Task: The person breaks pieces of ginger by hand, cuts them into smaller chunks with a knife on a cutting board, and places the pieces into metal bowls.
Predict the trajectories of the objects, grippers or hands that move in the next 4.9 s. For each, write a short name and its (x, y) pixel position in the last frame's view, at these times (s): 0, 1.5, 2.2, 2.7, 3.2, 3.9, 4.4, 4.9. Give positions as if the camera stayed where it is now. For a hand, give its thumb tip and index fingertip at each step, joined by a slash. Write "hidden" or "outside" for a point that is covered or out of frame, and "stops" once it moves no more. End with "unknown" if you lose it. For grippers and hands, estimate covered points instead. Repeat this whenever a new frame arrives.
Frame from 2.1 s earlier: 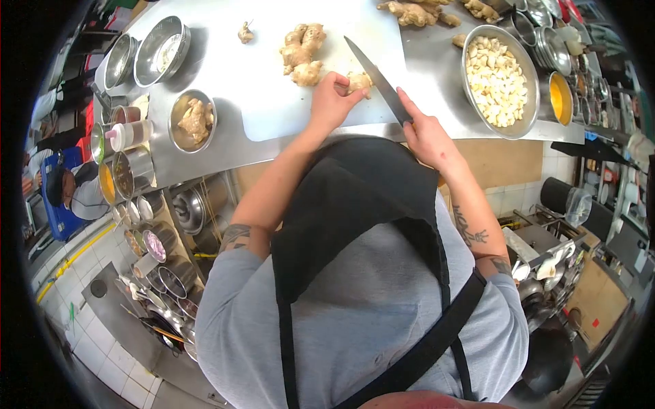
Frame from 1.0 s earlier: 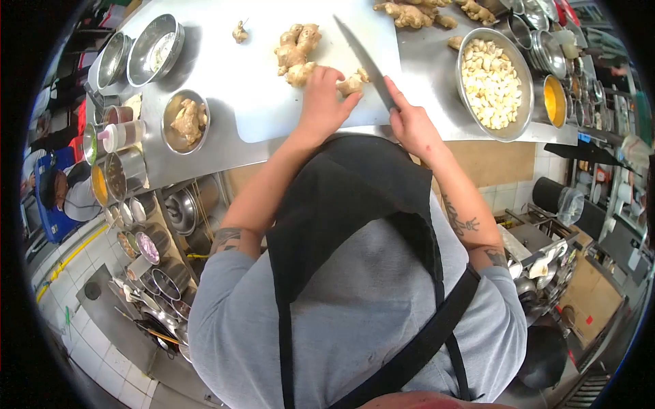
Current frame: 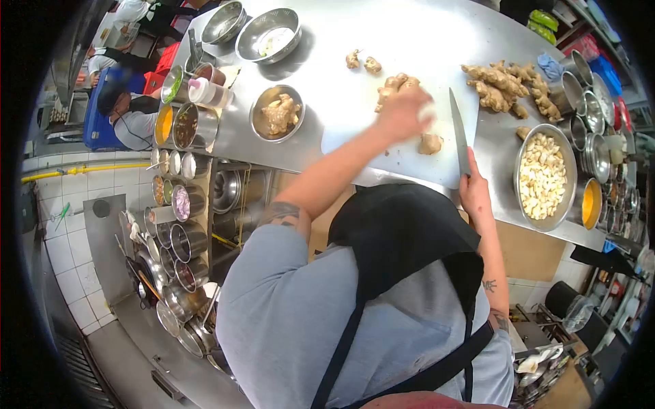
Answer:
yellow-handled chef's knife: (462, 148) (472, 148) (453, 173) (448, 175) (450, 178) (435, 149) (457, 173) (484, 172)
knobbly ginger root: (397, 87) (439, 123) (443, 131) (421, 123) stops
rounded ginger chunk: hidden hidden hidden hidden hidden (412, 139) (409, 136) (264, 116)
left hand: (428, 119)/(431, 102) (420, 137)/(417, 106) (420, 136)/(414, 121) (480, 157)/(489, 136) (480, 167)/(501, 137) (478, 179)/(499, 150) (407, 149)/(404, 125) (276, 115)/(253, 109)
right hand: (466, 178)/(470, 148) (468, 180)/(480, 157) (466, 224)/(466, 183) (453, 220)/(458, 177) (455, 221)/(460, 182) (460, 221)/(459, 183) (473, 218)/(474, 181) (483, 200)/(491, 178)

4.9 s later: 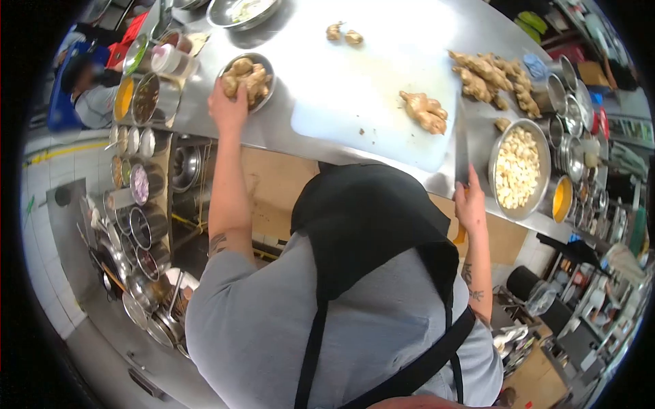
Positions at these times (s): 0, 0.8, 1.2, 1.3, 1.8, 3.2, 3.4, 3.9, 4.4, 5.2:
yellow-handled chef's knife: (462, 158) (455, 141) (438, 168) (435, 173) (432, 174) (434, 171) (438, 175) (476, 164) (455, 155) (440, 155)
knobbly ginger root: (425, 111) (413, 109) (411, 116) (410, 116) (406, 106) (407, 114) (392, 89) (378, 99) stops
stubby ginger chunk: hidden hidden hidden hidden hidden (424, 114) (424, 114) (416, 106) (243, 69) (248, 67)
left hand: (244, 86)/(220, 78) (389, 110)/(404, 87) (399, 134)/(389, 110) (399, 135)/(388, 113) (442, 145)/(447, 123) (409, 110)/(410, 96) (392, 96)/(392, 82) (421, 131)/(427, 111) (246, 77)/(225, 58) (347, 87)/(380, 76)
right hand: (460, 187)/(469, 166) (455, 180)/(466, 151) (451, 215)/(452, 178) (449, 222)/(450, 182) (434, 224)/(443, 180) (451, 207)/(445, 173) (454, 212)/(451, 179) (478, 204)/(486, 170) (463, 189)/(467, 157) (448, 189)/(452, 163)

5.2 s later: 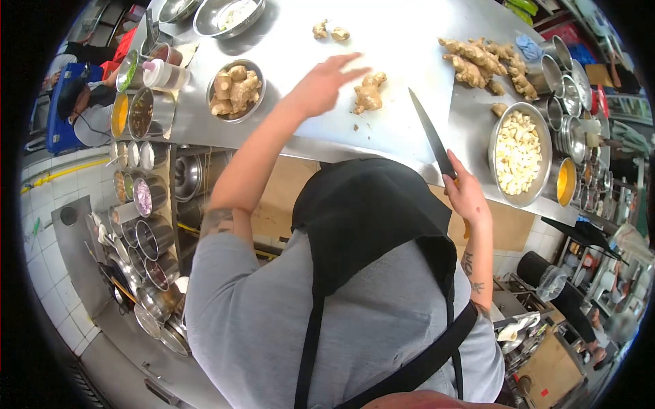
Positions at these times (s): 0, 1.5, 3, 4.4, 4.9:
yellow-handled chef's knife: (437, 145) (438, 134) (449, 110) (442, 112) (438, 108)
knobbly ginger root: (368, 93) (394, 93) (404, 113) (390, 116) (386, 108)
tiny ginger nub: hidden (441, 101) (441, 101) (331, 46) (326, 50)
left hand: (336, 85)/(368, 70) (396, 106)/(380, 97) (417, 123)/(417, 94) (341, 53)/(336, 42) (384, 124)/(386, 92)
right hand: (447, 179)/(450, 152) (449, 176)/(442, 139) (449, 138)/(455, 114) (443, 144)/(444, 126) (441, 142)/(442, 124)

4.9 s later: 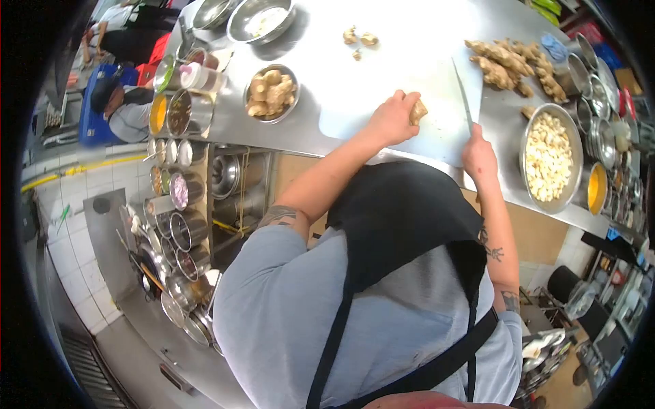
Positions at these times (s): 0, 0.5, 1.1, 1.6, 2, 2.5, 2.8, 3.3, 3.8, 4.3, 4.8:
yellow-handled chef's knife: (467, 110) (468, 112) (453, 125) (461, 129) (463, 126) (470, 118) (472, 97) (463, 103) stops
knobbly ginger root: (417, 110) (283, 84) (279, 90) stops
long branched ginger root: (499, 54) (499, 54) (499, 54) (499, 54) (507, 59) (494, 28) (438, 83) (419, 120) (409, 146) (403, 140) (403, 138)
forked ginger knob: hidden hidden hidden hidden hidden hidden hidden hidden hidden (399, 94) (360, 62)
left hand: (414, 127)/(415, 94) (297, 93)/(272, 70) (458, 80)/(459, 62) (517, 96)/(510, 82) (502, 73)/(493, 39) (488, 51)/(483, 23) (426, 110)/(424, 50) (421, 129)/(408, 85) (433, 133)/(419, 127) (404, 77)/(402, 95) (368, 65)/(351, 49)
right hand: (472, 145)/(472, 127) (472, 144)/(473, 127) (458, 154)/(461, 134) (458, 156)/(460, 133) (459, 156)/(459, 131) (461, 151)/(466, 131) (466, 128)/(469, 113) (437, 125)/(440, 106) (412, 148)/(420, 124) (413, 148)/(427, 133) (415, 145)/(433, 131)

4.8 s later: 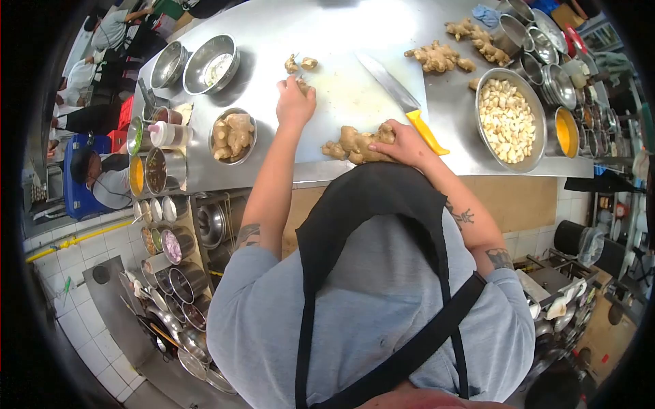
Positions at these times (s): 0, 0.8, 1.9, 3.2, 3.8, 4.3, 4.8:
yellow-handled chef's knife: (401, 97) (401, 97) (398, 93) (383, 100) (392, 97) (386, 92) (386, 93)
long branched ginger root: (359, 145) (368, 154) (364, 140) (364, 100) (371, 104) stops
left hand: (311, 88)/(293, 78) (389, 116)/(382, 123) (339, 106)/(324, 88) (362, 116)/(350, 101) (365, 120)/(360, 109) stops
right hand: (371, 148)/(385, 131) (375, 151)/(385, 135) (415, 117)/(421, 110) (401, 132)/(406, 129) (403, 133)/(403, 132) (397, 122)/(397, 124) (399, 122)/(397, 119)

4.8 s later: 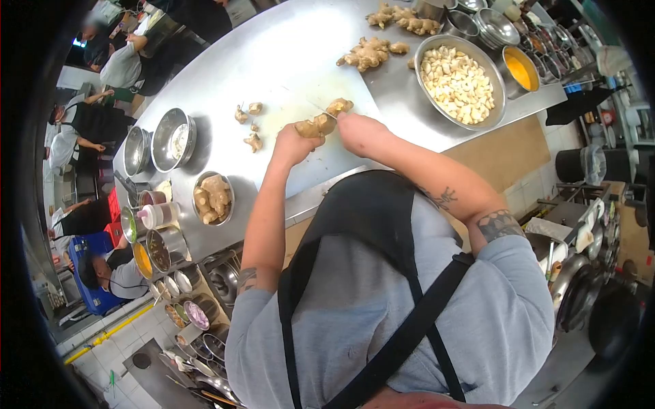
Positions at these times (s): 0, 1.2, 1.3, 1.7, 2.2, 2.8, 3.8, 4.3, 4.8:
yellow-handled chef's knife: (324, 111) (361, 93) stops
long branched ginger root: (319, 124) (301, 137) (301, 137) (301, 137) (301, 137) (301, 137) (321, 136) (319, 128) (316, 123)
finger-shaped ginger piece: (340, 106) (347, 117) (350, 120) (258, 122) (190, 181) hidden (198, 186) stops
left hand: (320, 141)/(314, 138) (359, 139)/(346, 117) (356, 138)/(346, 118) (266, 130)/(255, 119) (195, 190)/(186, 181) (212, 161)/(198, 156) (316, 148)/(306, 134) (308, 135)/(296, 122) (318, 139)/(304, 123)
right hand: (350, 131)/(349, 129) (364, 115)/(369, 118) (364, 115)/(370, 120) stops

